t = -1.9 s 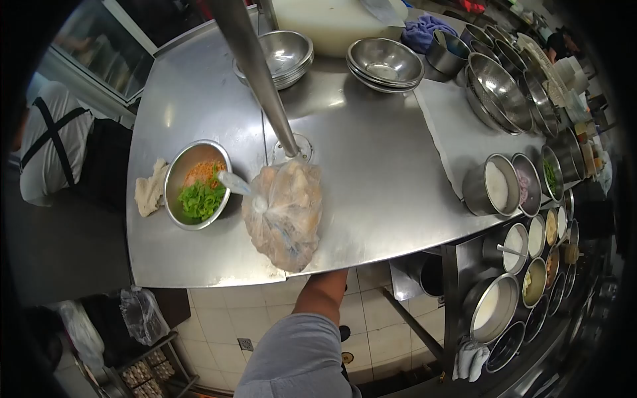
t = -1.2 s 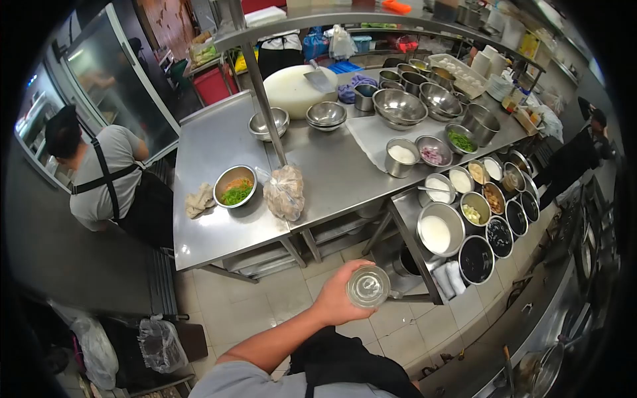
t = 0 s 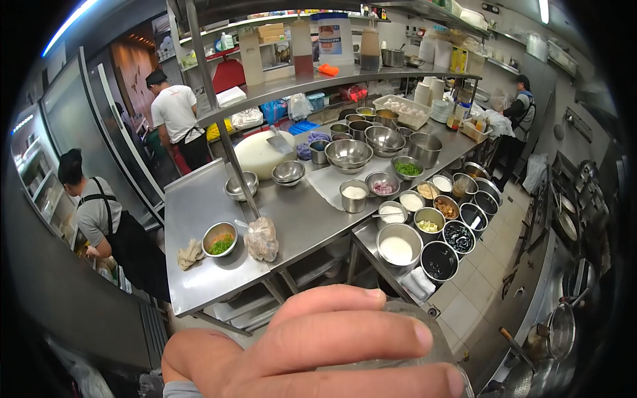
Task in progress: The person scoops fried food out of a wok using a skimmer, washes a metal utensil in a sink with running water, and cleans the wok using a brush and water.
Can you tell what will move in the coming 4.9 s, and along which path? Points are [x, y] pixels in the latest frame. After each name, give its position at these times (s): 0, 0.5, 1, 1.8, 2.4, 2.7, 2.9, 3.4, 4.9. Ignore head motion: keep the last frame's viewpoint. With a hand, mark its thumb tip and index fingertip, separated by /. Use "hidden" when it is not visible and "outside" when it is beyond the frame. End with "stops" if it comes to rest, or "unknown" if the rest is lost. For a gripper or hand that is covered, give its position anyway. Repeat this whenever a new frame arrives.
clear glass mug: [408, 353] [416, 339] [406, 337] [318, 328] [328, 319] [378, 326] [413, 330] [486, 331] [515, 342]
left hand: outside outside outside [327, 357]/[321, 300] [335, 356]/[335, 284] [386, 359]/[401, 279] [426, 360]/[448, 275] [485, 374]/[506, 305] [514, 359]/[526, 301]
right hand: [400, 395]/[401, 387] [401, 390]/[402, 385] [399, 387]/[399, 387] [407, 382]/[408, 384] [405, 376]/[407, 375] [403, 383]/[406, 382] [400, 387]/[402, 388] [399, 387]/[401, 390] [400, 388]/[402, 394]

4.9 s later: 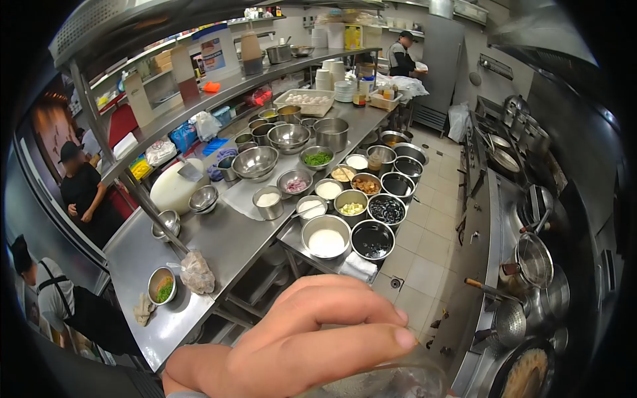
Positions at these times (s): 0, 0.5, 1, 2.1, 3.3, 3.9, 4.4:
clear glass mug: [388, 376] [410, 377] [412, 376] [420, 332] [274, 331] [215, 256] [210, 247]
left hand: [397, 394]/[398, 321] outside/[410, 333] outside/[411, 329] [439, 376]/[440, 362] [284, 343]/[264, 306] [215, 256]/[207, 235] [210, 248]/[206, 227]
right hand: [389, 367]/[394, 372] [390, 371]/[394, 376] [388, 366]/[393, 371] [390, 368]/[394, 374] [379, 359]/[383, 360] [250, 253]/[255, 244] [254, 266]/[255, 260]

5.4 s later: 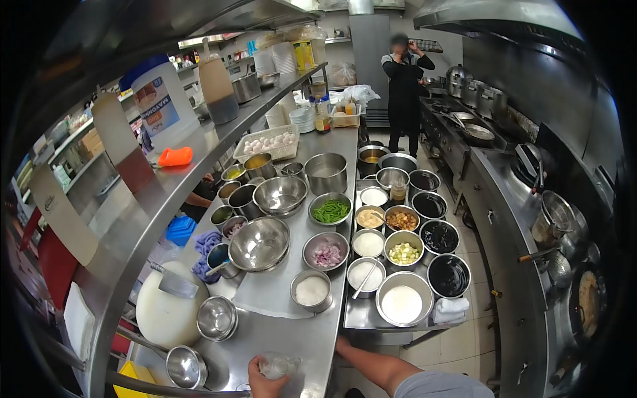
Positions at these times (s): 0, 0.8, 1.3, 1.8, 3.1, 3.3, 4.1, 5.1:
translucent plastic pitcher: hidden [341, 346] [383, 380] [390, 383] [313, 382] [312, 383] [310, 387] [308, 391]
left hand: [289, 376]/[262, 357] [287, 373]/[252, 351] [305, 386]/[277, 376] outside/[348, 382] outside/[302, 377] outside/[301, 378] outside/[300, 380] outside/[299, 382]
right hand: [323, 338]/[328, 339] [345, 353]/[347, 356] [405, 380]/[405, 382] [425, 373]/[422, 371] [314, 362]/[328, 363] [310, 363]/[328, 363] [303, 362]/[320, 365] [300, 364]/[318, 369]

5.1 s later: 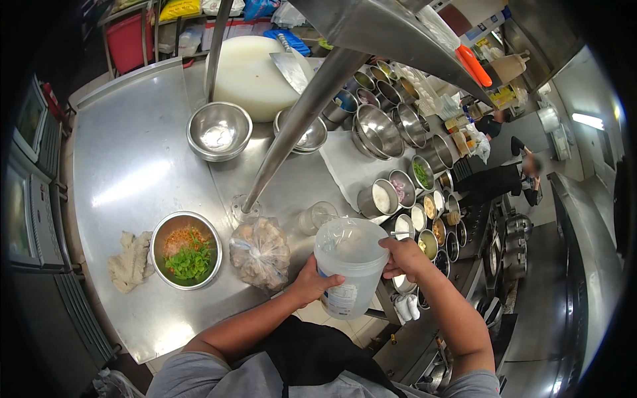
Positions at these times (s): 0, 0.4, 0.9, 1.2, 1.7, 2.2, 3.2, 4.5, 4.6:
clear glass mug: [317, 218] [317, 218] [317, 218] [317, 218] [317, 218] [317, 218] [315, 217] [430, 359] [446, 377]
translucent plastic pitcher: [350, 265] [350, 267] [359, 262] [377, 282] [324, 291] hidden hidden hidden hidden
left hand: [345, 277]/[332, 249] [346, 278]/[333, 252] [355, 291]/[340, 243] [365, 315]/[366, 259] [321, 312]/[327, 280] [317, 250]/[315, 205] [328, 233]/[309, 205] [427, 378]/[440, 343] [444, 396]/[459, 358]
right hand: [382, 241]/[386, 256] [382, 242]/[384, 257] [393, 263]/[389, 266] [398, 299]/[392, 297] [336, 303]/[333, 308] [312, 249]/[310, 254] [332, 348]/[332, 353] [341, 354]/[341, 358] [341, 357]/[341, 360]

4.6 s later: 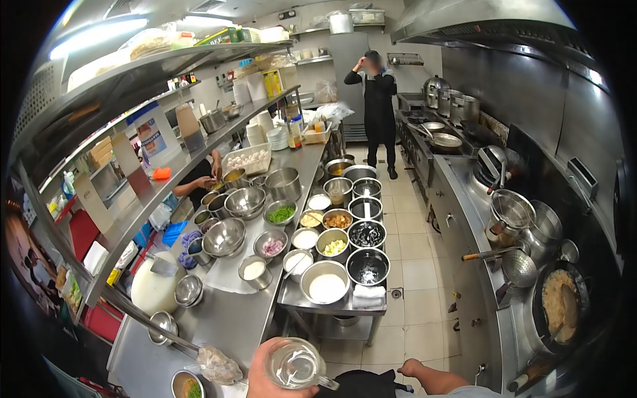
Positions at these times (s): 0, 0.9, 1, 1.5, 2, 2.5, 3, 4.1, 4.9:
clear glass mug: [296, 365] [404, 380] [405, 382] [390, 379] [388, 383] [376, 364] [355, 371] hidden hidden
left hand: [311, 386]/[284, 340] outside/[402, 339] outside/[405, 344] [411, 375]/[372, 338] [404, 388]/[391, 347] [369, 388]/[373, 359] [355, 389]/[350, 333] [287, 361]/[281, 365] [340, 354]/[334, 355]
right hand: [396, 372]/[405, 371] [413, 382]/[422, 381] [412, 381]/[421, 380] [404, 377]/[412, 376] [408, 378]/[416, 377] [408, 376]/[416, 376] [408, 379]/[416, 378] [391, 386]/[400, 388] [478, 382]/[481, 385]

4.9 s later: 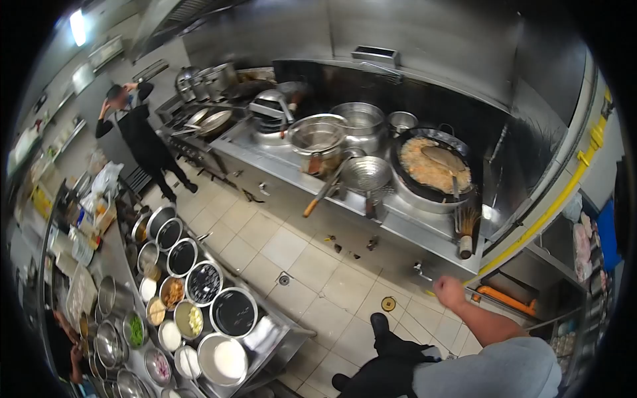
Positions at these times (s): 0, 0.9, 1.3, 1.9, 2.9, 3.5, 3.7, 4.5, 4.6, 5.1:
mesh strainer with wooden handle: [318, 134] [318, 134] [318, 134] [319, 135] [318, 135] [364, 111] [366, 114] [399, 124] [400, 124] [416, 134]
long-handled mesh skimmer: [443, 159] [463, 148] [452, 152] [456, 163] [453, 165] [443, 144] [449, 147] [455, 134] [456, 133] [471, 143]
left hand: [308, 381]/[306, 384] [308, 215]/[315, 220] [289, 161]/[310, 166] [323, 149]/[331, 153] [325, 148]/[332, 154] [379, 150]/[371, 148] [385, 156]/[373, 153] [404, 156]/[400, 155] [403, 155]/[399, 154] [416, 165]/[413, 164]
right hand: [434, 288]/[439, 286] [489, 195]/[490, 194] [477, 184]/[474, 185] [479, 192]/[476, 193] [461, 189]/[466, 192] [468, 187]/[467, 191] [475, 193]/[469, 193] [482, 187]/[482, 182] [486, 188]/[485, 184] [482, 194]/[479, 195]

